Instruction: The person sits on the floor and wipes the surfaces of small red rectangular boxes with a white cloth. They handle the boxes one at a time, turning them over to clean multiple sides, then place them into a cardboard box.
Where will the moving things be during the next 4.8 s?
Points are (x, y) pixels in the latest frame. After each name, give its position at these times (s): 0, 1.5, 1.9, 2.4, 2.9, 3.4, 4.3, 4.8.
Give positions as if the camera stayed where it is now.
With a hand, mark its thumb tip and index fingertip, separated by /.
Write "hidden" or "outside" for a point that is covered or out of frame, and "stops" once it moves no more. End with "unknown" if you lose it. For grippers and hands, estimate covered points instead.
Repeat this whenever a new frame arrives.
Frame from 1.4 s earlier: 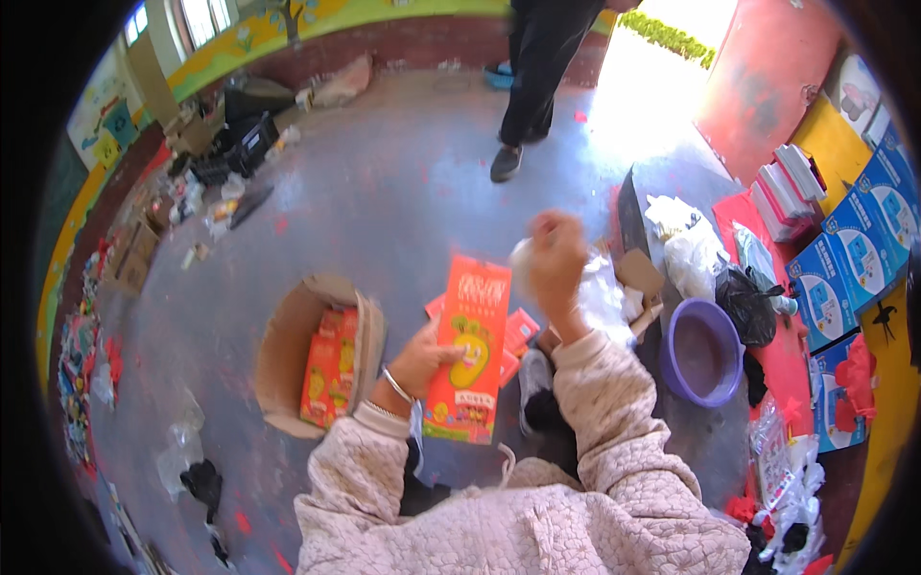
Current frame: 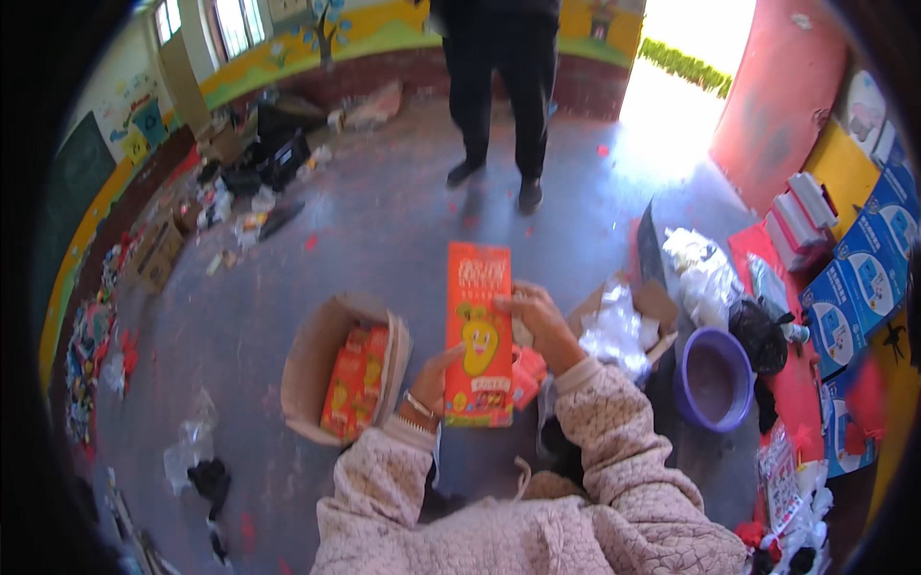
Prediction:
red box with yellow cartoon foot: (478, 335) (494, 318) (506, 329) (459, 308) (449, 302) (479, 356) (331, 346) (335, 376)
white cloth: hidden (450, 345) (551, 287) (513, 364) (516, 333) (521, 296) (513, 344) (504, 354)
left hand: (456, 346)/(482, 337) (441, 334)/(473, 321) (487, 369)/(489, 339) (445, 329)/(447, 314) (439, 323)/(459, 321) (473, 359)/(513, 362) (361, 381)/(331, 344) (366, 400)/(349, 381)
right hand: (498, 299)/(491, 292) (451, 337)/(449, 325) (550, 256)/(553, 251) (476, 335)/(477, 341) (450, 375)/(464, 364) (524, 276)/(523, 273) (509, 305)/(512, 314) (498, 321)/(501, 327)

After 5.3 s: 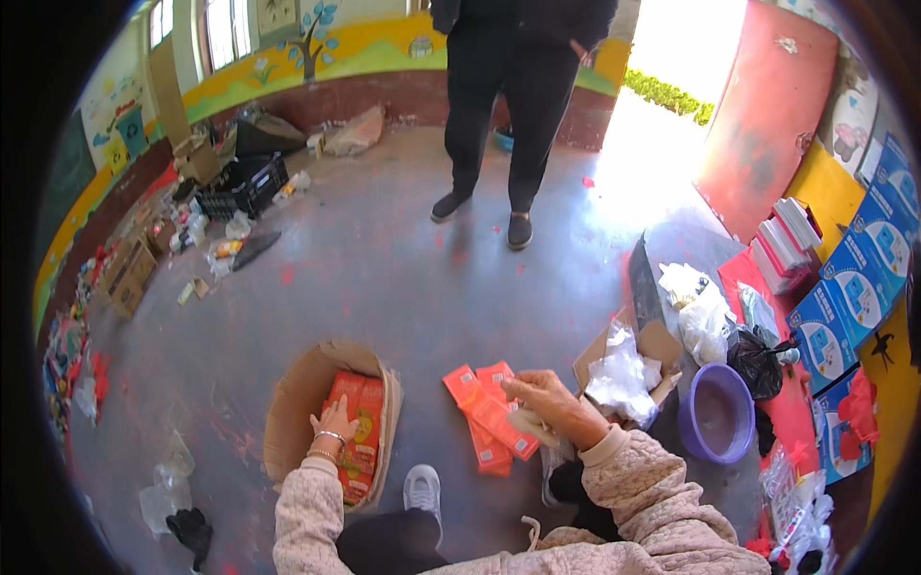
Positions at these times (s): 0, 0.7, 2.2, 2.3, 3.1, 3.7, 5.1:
red box with yellow cartoon foot: (499, 423) (499, 423) (485, 338) (473, 343) (508, 442) (500, 438) (485, 379)
white cloth: (531, 424) (532, 386) (541, 398) (534, 404) (556, 340) (564, 345) (496, 401)
left hand: (361, 423)/(340, 390) (502, 495)/(524, 453) (455, 409)/(429, 378) (444, 398)/(412, 369) (508, 483)/(523, 439) (501, 456)/(506, 425) (488, 449)/(484, 398)
right hand: (509, 386)/(514, 399) (532, 365)/(530, 358) (513, 377)/(506, 378) (506, 376)/(496, 377) (567, 318)/(566, 307) (575, 300)/(575, 288) (496, 391)/(499, 386)

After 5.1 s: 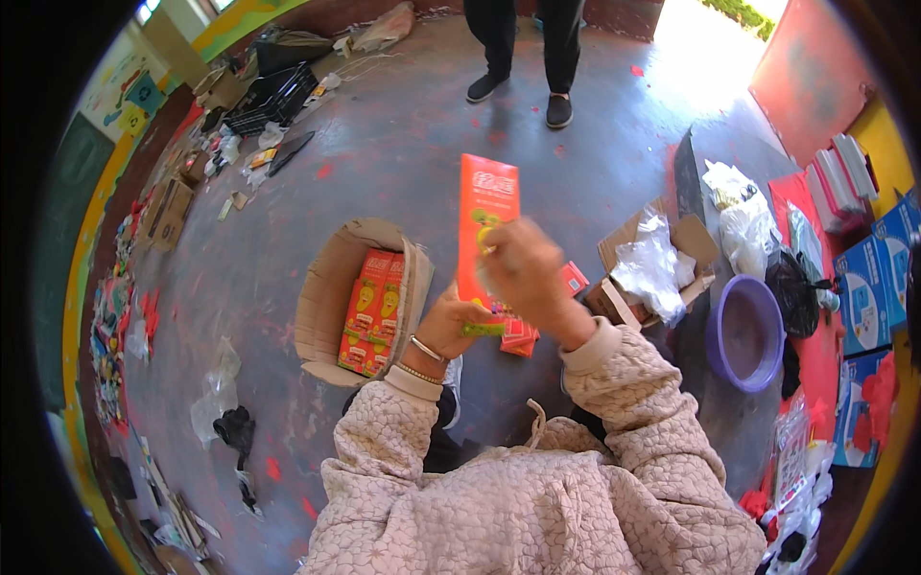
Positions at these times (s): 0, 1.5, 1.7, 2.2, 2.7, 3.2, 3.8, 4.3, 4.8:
red box with yellow cartoon foot: (488, 241) (518, 293) (489, 283) (436, 249) (450, 269) (311, 270) (355, 311) (363, 318) (354, 321)
white cloth: (486, 259) (529, 206) (522, 224) (502, 276) (501, 238) (544, 262) (529, 289) (518, 296) (525, 297)
left hand: (484, 313)/(488, 262) (480, 280)/(543, 287) (444, 261)/(493, 258) (414, 240)/(456, 223) (438, 270)/(471, 248) (330, 299)/(307, 270) (376, 339)/(350, 297) (370, 354)/(352, 327) (368, 314)/(360, 292)
right hand: (488, 249)/(489, 243) (539, 173)/(550, 174) (457, 246)/(465, 240) (510, 241)/(514, 239) (512, 210)/(513, 201) (542, 215)/(546, 217) (526, 252)/(527, 252) (515, 262)/(518, 260) (534, 267)/(549, 263)

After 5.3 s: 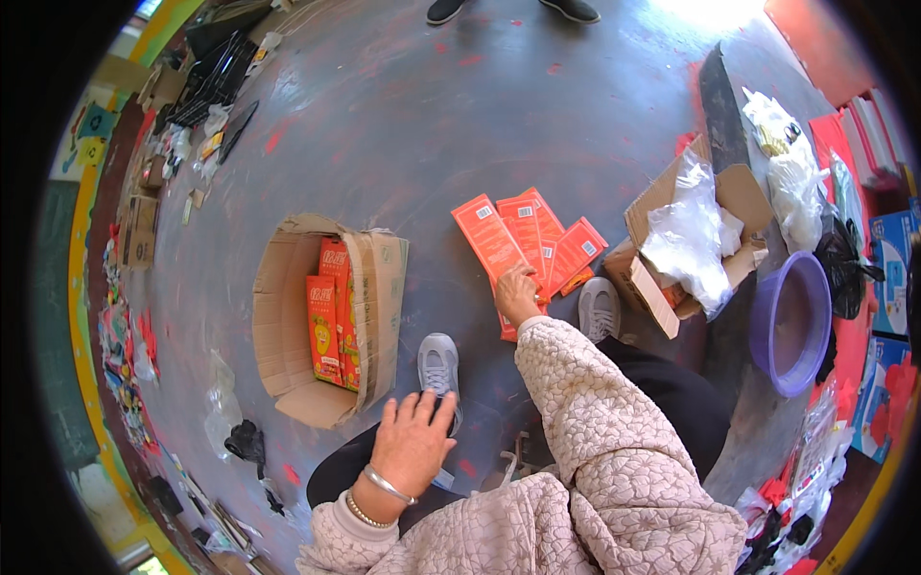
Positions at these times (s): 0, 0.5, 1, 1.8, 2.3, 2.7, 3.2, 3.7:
red box with yellow cartoon foot: (494, 247) (506, 231) (359, 310) (392, 356) (477, 443) (467, 447) (465, 433) (369, 292)
white cloth: (532, 295) (538, 279) (580, 334) (507, 333) (548, 233) (407, 362) (503, 330) (597, 296)
left hand: (451, 439)/(452, 395) (474, 402)/(480, 361) (352, 350)/(367, 264) (369, 330)/(421, 286) (438, 382)/(532, 383) (397, 381)/(511, 384) (399, 367)/(506, 366) (313, 348)/(382, 299)
right hand: (511, 284)/(522, 261) (536, 249)/(537, 247) (508, 318)/(478, 317) (521, 252)/(505, 221) (548, 169)/(546, 151) (401, 325)/(399, 316) (483, 289)/(486, 262) (547, 215)/(540, 228)

